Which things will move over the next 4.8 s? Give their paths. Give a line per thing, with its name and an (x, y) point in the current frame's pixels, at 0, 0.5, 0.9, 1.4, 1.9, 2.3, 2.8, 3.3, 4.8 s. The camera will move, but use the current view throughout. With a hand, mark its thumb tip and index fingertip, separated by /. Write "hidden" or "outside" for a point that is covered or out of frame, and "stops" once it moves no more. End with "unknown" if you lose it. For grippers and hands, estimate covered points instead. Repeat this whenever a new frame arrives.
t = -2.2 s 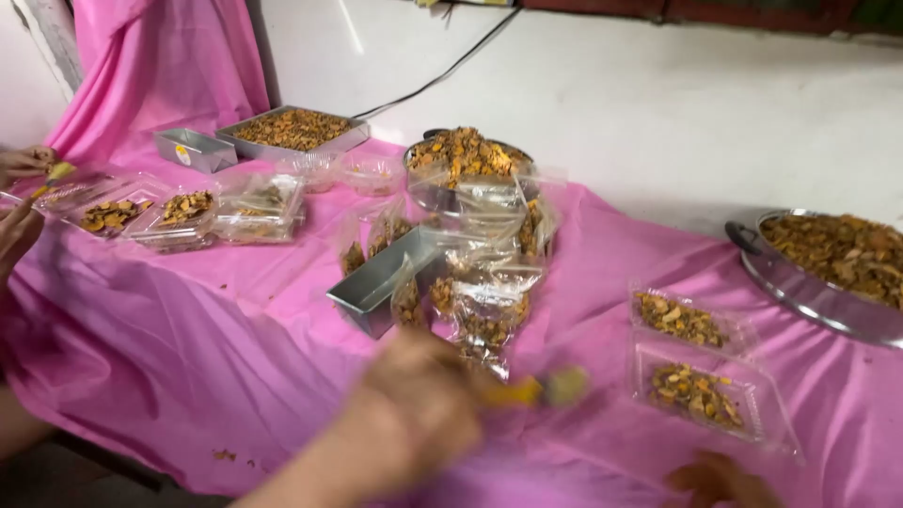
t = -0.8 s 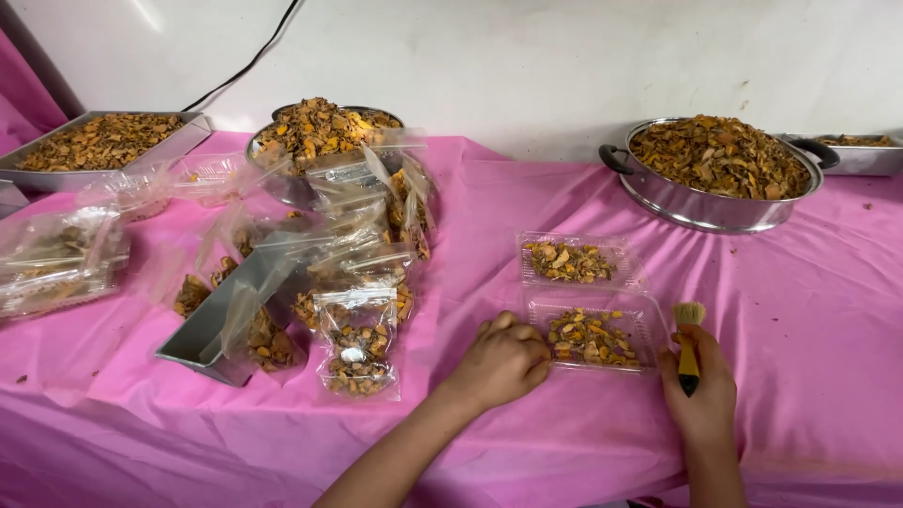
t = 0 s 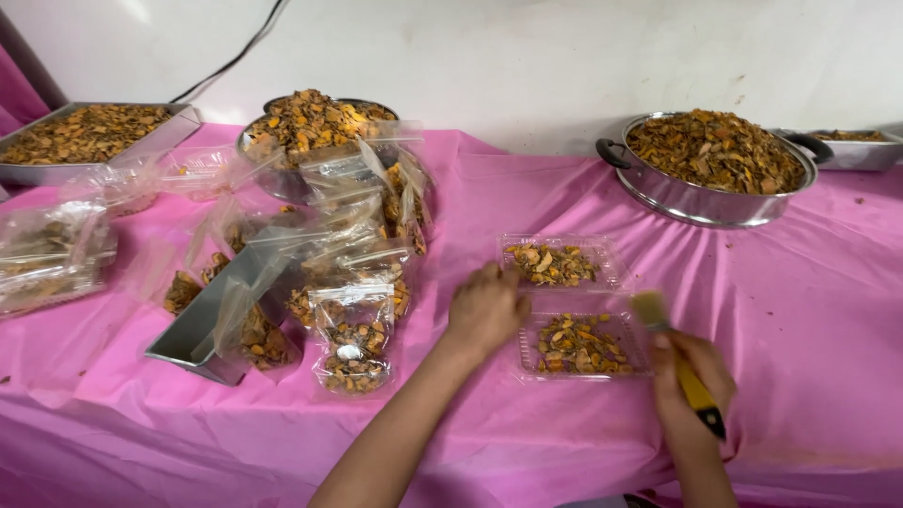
yellow-handled paintbrush: (683, 370) (636, 340) (578, 349) (596, 324) (612, 339) (604, 348) (600, 325) (614, 343) (739, 384)
small heap of dried orange slices: (581, 346) (587, 343) (592, 355) (599, 374) (605, 374) (610, 374) (616, 373) (614, 377) (617, 366)
left hand: (526, 298)/(514, 283) (530, 302)/(518, 282) (526, 302)/(523, 294) (525, 303)/(523, 295) (526, 303)/(523, 294) (526, 303)/(523, 295) (526, 306)/(523, 300) (526, 305)/(523, 299) (604, 361)/(613, 358)
right hand: (656, 342)/(658, 335) (605, 342)/(614, 338) (554, 353)/(553, 339) (569, 334)/(581, 323) (580, 353)/(592, 348) (573, 368)/(593, 363) (573, 332)/(582, 327) (582, 351)/(586, 335) (710, 362)/(708, 357)

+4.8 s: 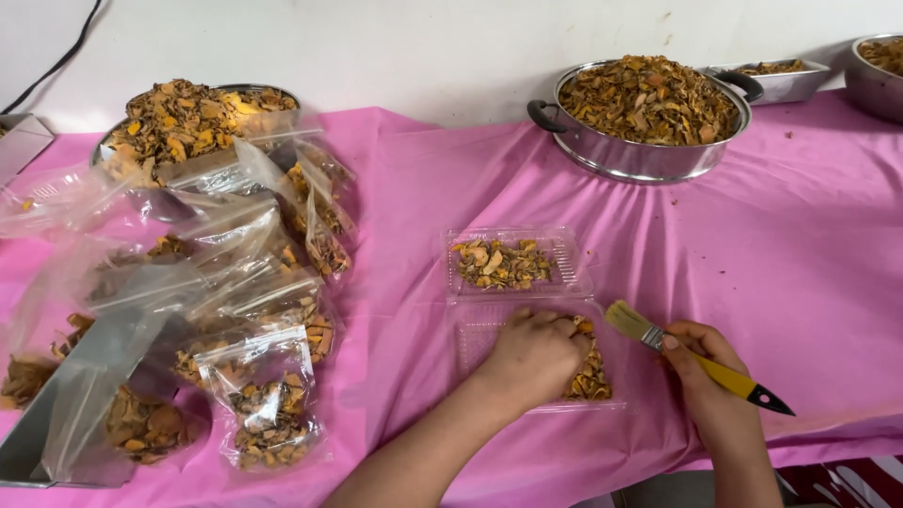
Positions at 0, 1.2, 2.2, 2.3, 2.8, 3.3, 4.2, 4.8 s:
yellow-handled paintbrush: (698, 363) (680, 402) (678, 423) (655, 412) (635, 414) (662, 407) (714, 398) (712, 401)
left hand: (559, 358)/(568, 353) (554, 307)/(552, 319) (576, 320)/(575, 316) (571, 305)/(579, 302) (564, 298)/(578, 297) (555, 295)/(581, 284) (556, 356)/(552, 358) (571, 346)/(576, 347)
right hand: (666, 343)/(664, 336) (641, 368)/(650, 348) (635, 392)/(639, 375) (625, 390)/(623, 380) (608, 387)/(603, 370) (613, 371)/(616, 353) (672, 367)/(681, 343) (669, 370)/(678, 349)

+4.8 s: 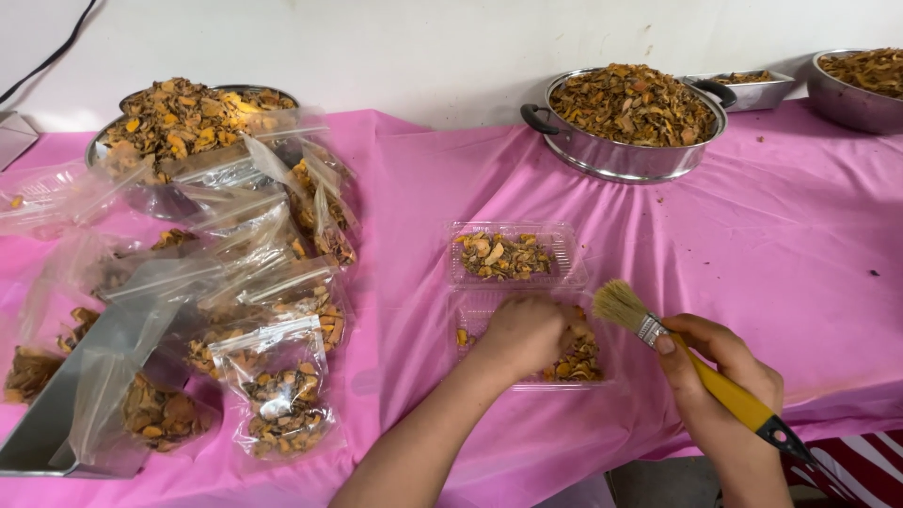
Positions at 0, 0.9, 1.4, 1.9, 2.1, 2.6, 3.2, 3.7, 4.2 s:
yellow-handled paintbrush: (701, 370) (660, 383) (674, 374) (702, 375) (658, 373) (695, 369) (707, 374) (701, 378) (646, 388)
left hand: (567, 331)/(571, 333) (578, 322)/(598, 313) (567, 315)/(582, 317) (576, 305)/(588, 295) (568, 294)/(574, 280) (519, 326)/(513, 307) (555, 334)/(555, 337) (568, 322)/(578, 320) (577, 304)/(587, 292)
right hand: (662, 344)/(669, 325) (645, 354)/(634, 342) (637, 349)/(633, 338) (654, 349)/(651, 334) (628, 352)/(619, 338) (661, 346)/(662, 331) (671, 349)/(673, 333) (668, 351)/(669, 337) (624, 366)/(623, 352)

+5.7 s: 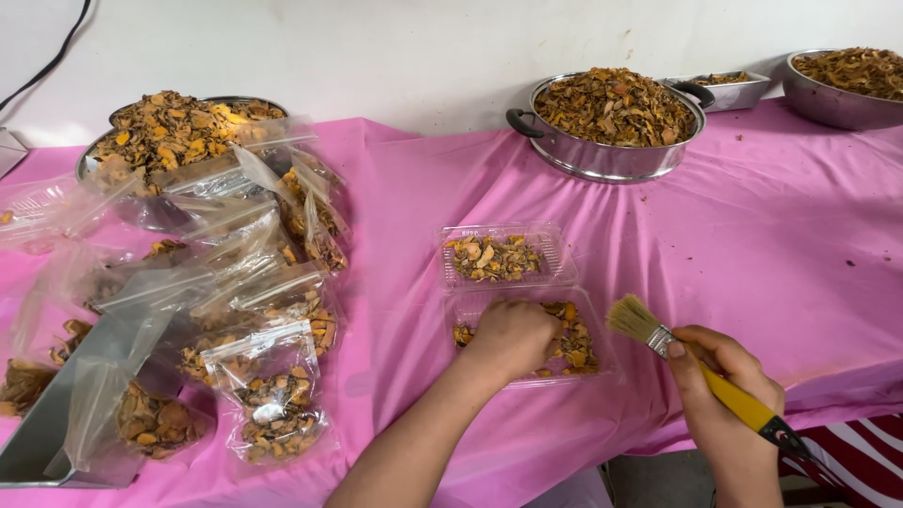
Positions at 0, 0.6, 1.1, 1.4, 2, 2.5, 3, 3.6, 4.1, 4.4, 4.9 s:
yellow-handled paintbrush: (708, 378) (669, 383) (669, 384) (679, 380) (674, 367) (644, 367) (632, 375) (629, 369) (654, 348) (659, 347) (630, 379)
left hand: (543, 346)/(542, 350) (565, 310)/(577, 306) (561, 297)/(572, 289) (556, 292)/(566, 277) (489, 322)/(487, 326) (554, 352)/(542, 353) (554, 302)/(556, 309) (554, 283)/(551, 297) (479, 310)/(488, 310) (534, 372)/(536, 345) (556, 316)/(565, 313)
right hand: (672, 349)/(677, 333) (635, 360)/(641, 340) (631, 353)/(636, 335) (642, 353)/(648, 335) (640, 352)/(644, 331) (616, 347)/(625, 326) (606, 358)/(608, 335) (606, 343)/(605, 322) (626, 330)/(621, 315) (641, 320)/(635, 314) (609, 354)/(612, 335)

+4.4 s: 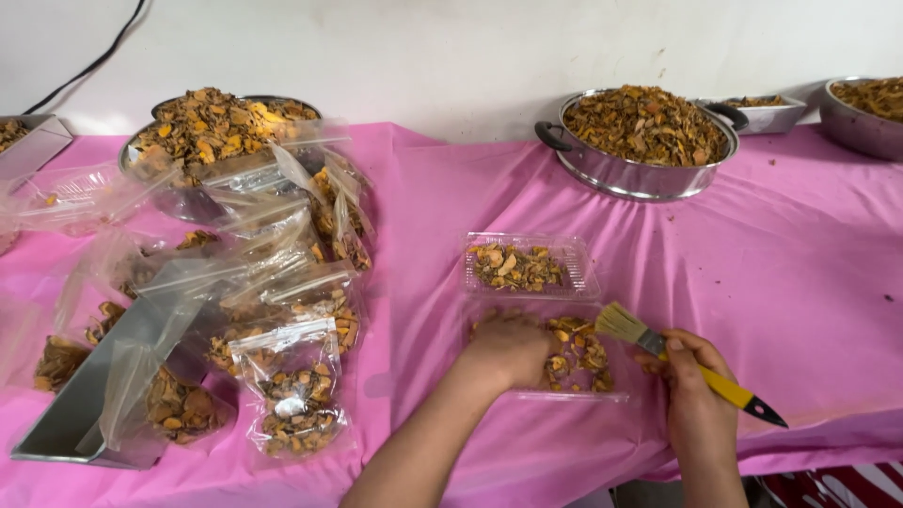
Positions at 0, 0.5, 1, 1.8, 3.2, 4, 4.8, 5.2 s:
yellow-handled paintbrush: (689, 367) (659, 398) (674, 387) (688, 365) (644, 387) (677, 377) (675, 378) (683, 389)
left hand: (558, 383)/(560, 357) (583, 329)/(591, 326) (572, 292)/(587, 281) (578, 353)/(575, 326) (578, 298)/(587, 296) (599, 382)/(593, 339) (557, 338)/(560, 343) (577, 302)/(590, 300)
right hand: (671, 339)/(664, 332) (639, 371)/(642, 352) (635, 357)/(637, 338) (672, 341)/(665, 331) (620, 367)/(623, 353) (661, 351)/(658, 342) (657, 351)/(655, 341) (655, 362)/(656, 345)

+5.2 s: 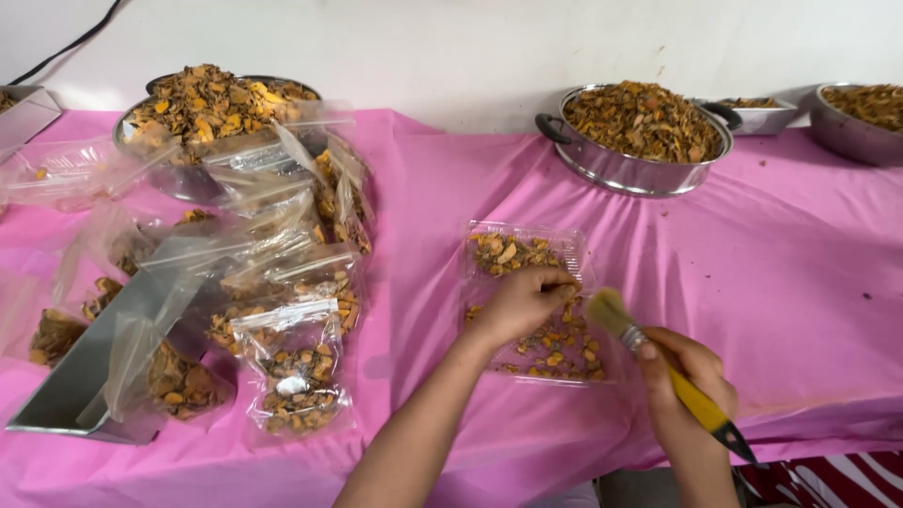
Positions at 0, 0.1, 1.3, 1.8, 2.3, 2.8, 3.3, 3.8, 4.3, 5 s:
yellow-handled paintbrush: (672, 375) (670, 373) (676, 377) (668, 392) (658, 382) (661, 379) (671, 379) (692, 389) (631, 385) (652, 376)
left hand: (573, 291)/(585, 290) (574, 291)/(581, 295) (533, 328)/(535, 335) (582, 306)/(593, 303) (510, 290)/(508, 305) (584, 369)/(573, 332) (559, 347)/(554, 331) (580, 339)/(576, 334) (586, 295)/(590, 281) (515, 336)/(509, 322)
right hand: (646, 349)/(648, 333) (639, 347)/(644, 330) (656, 351)/(657, 336) (642, 364)/(647, 345) (633, 356)/(637, 343) (640, 355)/(644, 343) (653, 353)/(657, 340) (671, 357)/(676, 345) (618, 356)/(616, 344) (634, 348)/(635, 337)

